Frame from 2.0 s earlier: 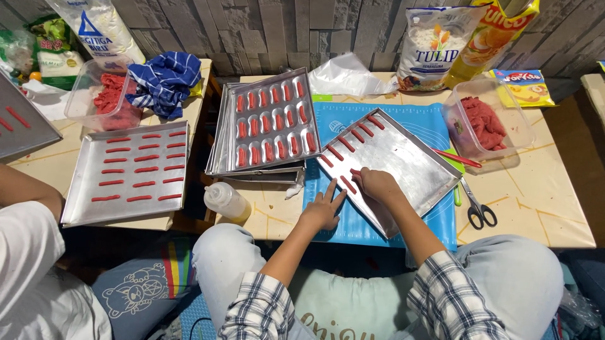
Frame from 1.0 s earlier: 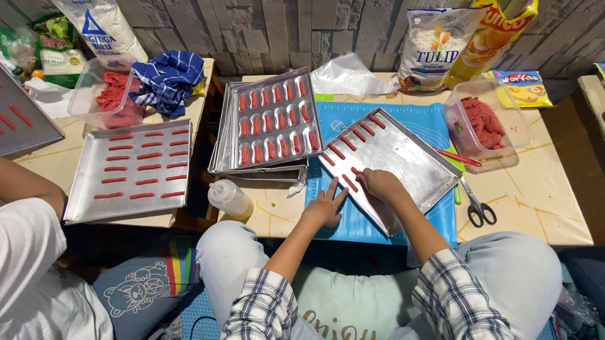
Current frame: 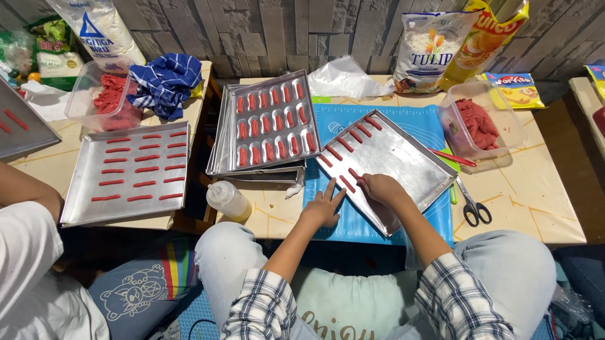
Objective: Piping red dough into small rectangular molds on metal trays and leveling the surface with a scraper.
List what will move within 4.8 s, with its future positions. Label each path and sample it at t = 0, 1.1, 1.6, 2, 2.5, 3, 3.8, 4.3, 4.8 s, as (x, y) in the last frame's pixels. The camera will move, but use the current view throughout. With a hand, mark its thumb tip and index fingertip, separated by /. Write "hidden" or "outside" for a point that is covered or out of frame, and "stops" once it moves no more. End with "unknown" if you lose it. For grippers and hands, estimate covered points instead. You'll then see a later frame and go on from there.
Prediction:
piping bag with red dough: (365, 185) (367, 188) (366, 187) (367, 187) (369, 188) (376, 190) (413, 191) (422, 193) (423, 193)
left hand: (336, 214)/(343, 188) (336, 214)/(343, 188) (337, 214)/(344, 188) (337, 214)/(343, 188) (337, 214)/(343, 188) (336, 213)/(343, 188) (344, 222)/(355, 199) (347, 227)/(361, 205) (347, 226)/(361, 205)
right hand: (359, 179)/(366, 186) (363, 183)/(370, 187) (362, 183)/(369, 184) (364, 184)/(369, 185) (366, 187)/(368, 188) (370, 187)/(375, 191) (407, 177)/(413, 170) (412, 164)/(414, 165) (419, 161)/(410, 169)

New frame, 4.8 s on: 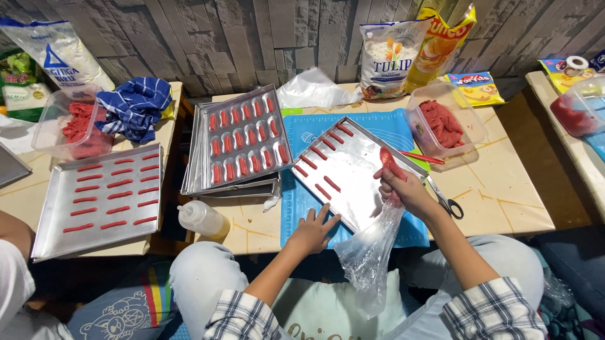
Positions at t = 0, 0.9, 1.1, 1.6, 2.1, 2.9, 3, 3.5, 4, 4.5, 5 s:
piping bag with red dough: (392, 198) (383, 197) (385, 197) (384, 199) (378, 188) (347, 179) (347, 180) (345, 180) (346, 181) (348, 183) (350, 184)
right hand: (385, 168)/(379, 176) (377, 174)/(372, 186) (382, 168)/(371, 181) (381, 168)/(376, 185) (363, 179)/(378, 186) (338, 175)/(352, 179) (338, 176)/(351, 180) (339, 177)/(351, 180) (342, 179)/(352, 182) (344, 179)/(352, 184) (347, 181)/(355, 186)

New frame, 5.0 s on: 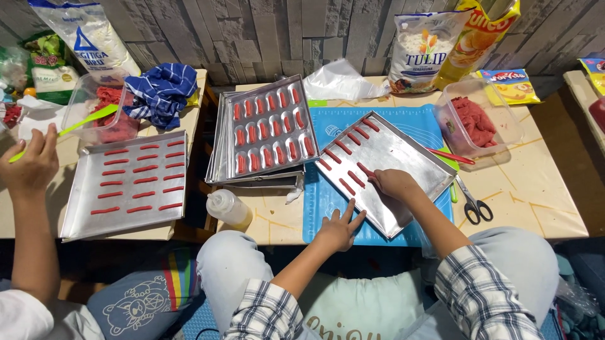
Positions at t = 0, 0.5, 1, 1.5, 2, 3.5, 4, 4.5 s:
flat metal baking tray: (386, 173) (386, 173) (386, 173) (386, 173) (386, 173) (374, 177) stops
piping bag with red dough: (375, 179) (378, 182) (380, 183) (381, 185) (392, 186) (440, 213) (421, 206) (408, 211)
left hand: (351, 235)/(363, 211) (351, 236)/(363, 211) (350, 235)/(362, 210) (351, 235)/(362, 210) (351, 234)/(362, 210) (335, 221)/(342, 207) (353, 230)/(360, 216) (335, 214)/(337, 213)
right hand: (372, 177)/(379, 182) (374, 179)/(382, 185) (376, 181)/(383, 186) (376, 182)/(384, 188) (385, 182)/(394, 188) (414, 194)/(423, 194) (402, 185)/(411, 182) (440, 177)/(436, 159)

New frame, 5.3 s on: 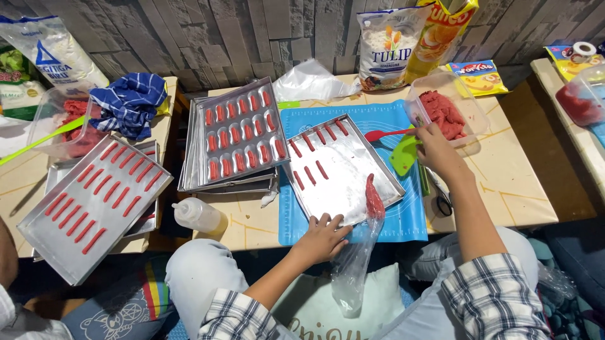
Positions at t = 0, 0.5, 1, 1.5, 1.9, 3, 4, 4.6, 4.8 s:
piping bag with red dough: (374, 210) (374, 210) (347, 204) (339, 198) (341, 201) (341, 203) (347, 205) (348, 209) (347, 210)
green plastic scraper: (405, 154) (412, 170) (412, 178) (384, 168) (356, 195) (344, 186) (338, 195) stops
red spatula: (390, 133) (385, 154) stops
left hand: (345, 240)/(350, 227) (356, 247)/(372, 230) (338, 219)/(338, 210) (328, 224)/(340, 209) (328, 227)/(340, 211) (329, 230)/(342, 218) (339, 230)/(343, 227) (345, 229)/(347, 230) (344, 228)/(348, 233)
right hand: (416, 147)/(410, 133) (423, 163)/(417, 144) (418, 176)/(417, 158) (399, 179)/(400, 165) (375, 198)/(365, 184) (363, 196)/(353, 184) (353, 216)/(345, 194) (350, 204)/(344, 193) (349, 203)/(344, 190)

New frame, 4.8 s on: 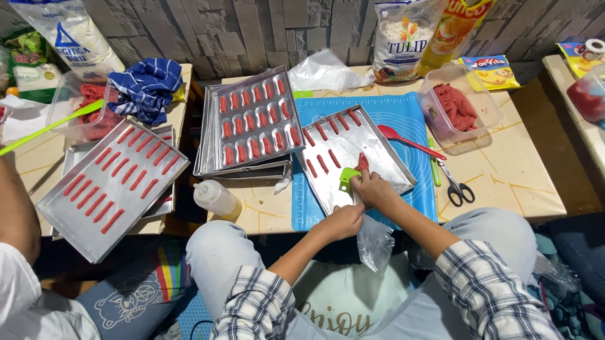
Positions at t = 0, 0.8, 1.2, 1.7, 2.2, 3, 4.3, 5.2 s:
flat metal baking tray: (353, 163) (353, 163) (353, 163) (353, 163) (353, 163) (353, 163) (358, 164) (369, 173)
piping bag with red dough: (361, 196) (360, 188) (359, 188) (360, 190) (360, 191) (354, 180) (375, 171) (390, 184)
green plastic scraper: (352, 178) (370, 172) (361, 175) (359, 173) (359, 172) (420, 150) (425, 148) (425, 148)
left hand: (358, 214)/(361, 220) (354, 213)/(358, 211) (355, 212)/(360, 211) (358, 215)/(362, 216) (362, 220)/(366, 217) (336, 212)/(352, 204) (338, 230)/(342, 213) (324, 217)/(336, 204)
right hand: (362, 191)/(357, 178) (386, 184)/(374, 170) (380, 189)/(367, 177) (372, 183)/(365, 175) (373, 187)/(364, 175) (433, 154)/(432, 133) (378, 152)/(380, 149) (363, 163)/(373, 165)

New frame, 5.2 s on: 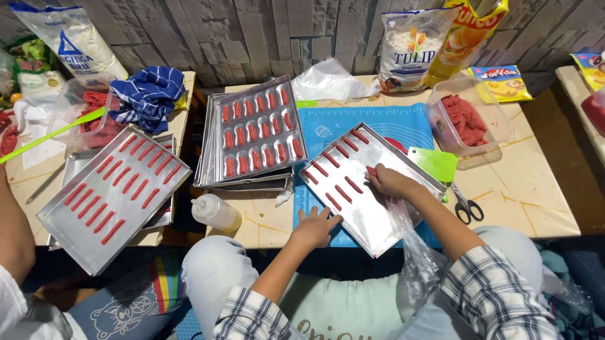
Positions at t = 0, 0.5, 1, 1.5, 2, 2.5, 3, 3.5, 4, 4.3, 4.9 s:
piping bag with red dough: (394, 201) (390, 203) (389, 205) (390, 206) (390, 206) (390, 206) (394, 208) (397, 211) (399, 212) stops
left hand: (327, 233)/(339, 219) (326, 239)/(337, 222) (326, 240)/(337, 223) (337, 227)/(337, 221) stops

